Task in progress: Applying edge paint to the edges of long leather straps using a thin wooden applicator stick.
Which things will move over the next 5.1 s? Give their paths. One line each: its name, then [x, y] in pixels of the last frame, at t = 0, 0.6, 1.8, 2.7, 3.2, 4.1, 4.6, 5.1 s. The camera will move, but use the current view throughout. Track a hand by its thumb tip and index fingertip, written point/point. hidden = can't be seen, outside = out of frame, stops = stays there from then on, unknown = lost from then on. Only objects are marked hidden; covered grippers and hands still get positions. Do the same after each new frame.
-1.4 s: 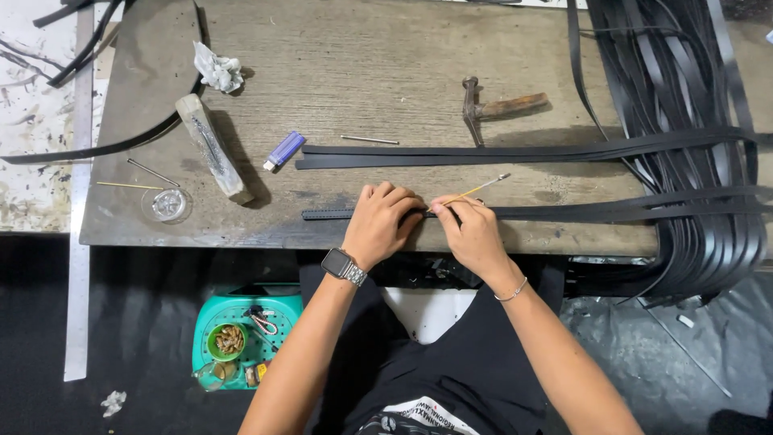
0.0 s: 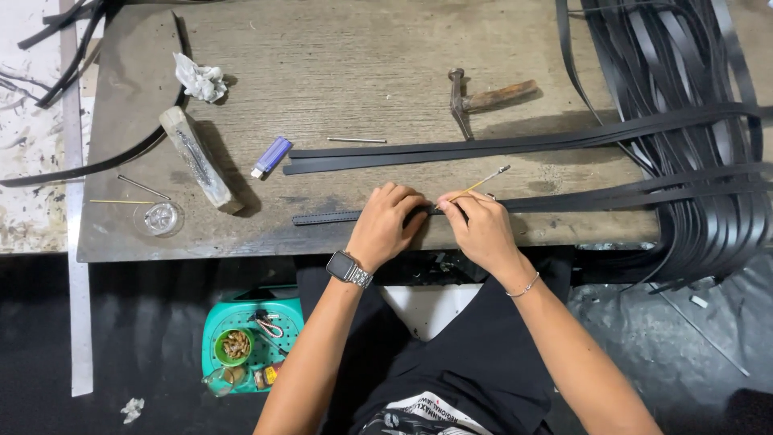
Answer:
thin wooden applicator stick: [476, 185] [464, 185] [495, 184] [460, 194] [507, 188] [495, 194] [522, 185] [521, 189]
black leather strap with punched holes: [531, 204] [524, 204] [541, 205] [526, 205] [536, 205] [540, 205] [551, 205] [556, 205]
left hand: [426, 215]/[424, 206] [424, 215]/[423, 206] [441, 215]/[440, 207] [438, 214]/[437, 208] [440, 216]/[440, 204] [451, 215]/[451, 205] [452, 216]/[452, 206] [464, 217]/[465, 206]
right hand: [440, 201]/[447, 210] [432, 203]/[438, 208] [455, 199]/[462, 209] [442, 203]/[447, 214] [469, 201]/[475, 213] [459, 204]/[467, 212] [485, 199]/[489, 211] [482, 203]/[487, 209]

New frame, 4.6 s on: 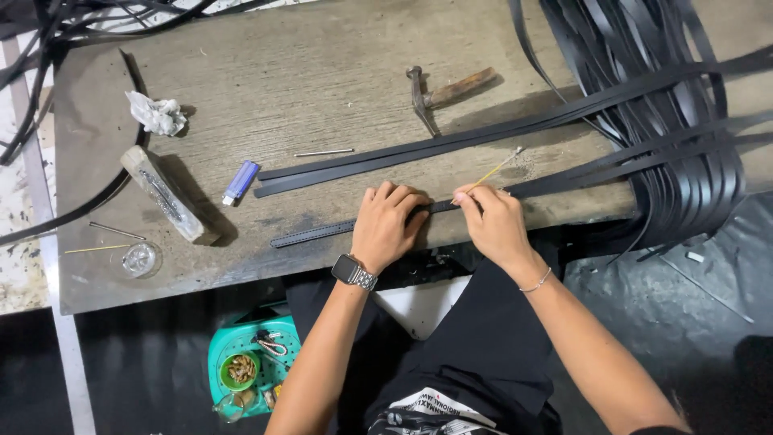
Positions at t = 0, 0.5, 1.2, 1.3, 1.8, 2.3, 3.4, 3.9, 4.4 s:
thin wooden applicator stick: [490, 174] [490, 178] [467, 194] [465, 195] [500, 196] [516, 180] [570, 186] [556, 195] [438, 174]
black leather strap with punched holes: [524, 188] [530, 188] [516, 192] [516, 192] [530, 188] [531, 190] [528, 191] [529, 190] [541, 187]
left hand: [427, 214]/[425, 205] [439, 213]/[438, 203] [438, 211]/[438, 202] [439, 211]/[439, 202] [445, 211]/[445, 197] [453, 210]/[452, 198] [455, 210]/[453, 200] [396, 203]/[397, 195] [357, 233]/[359, 225]
right hand: [455, 193]/[462, 204] [454, 197]/[460, 203] [443, 203]/[444, 205] [443, 201]/[446, 206] [467, 201]/[467, 199] [473, 191]/[473, 193] [513, 190]/[503, 198] [535, 228]/[522, 234] [466, 178]/[465, 164]

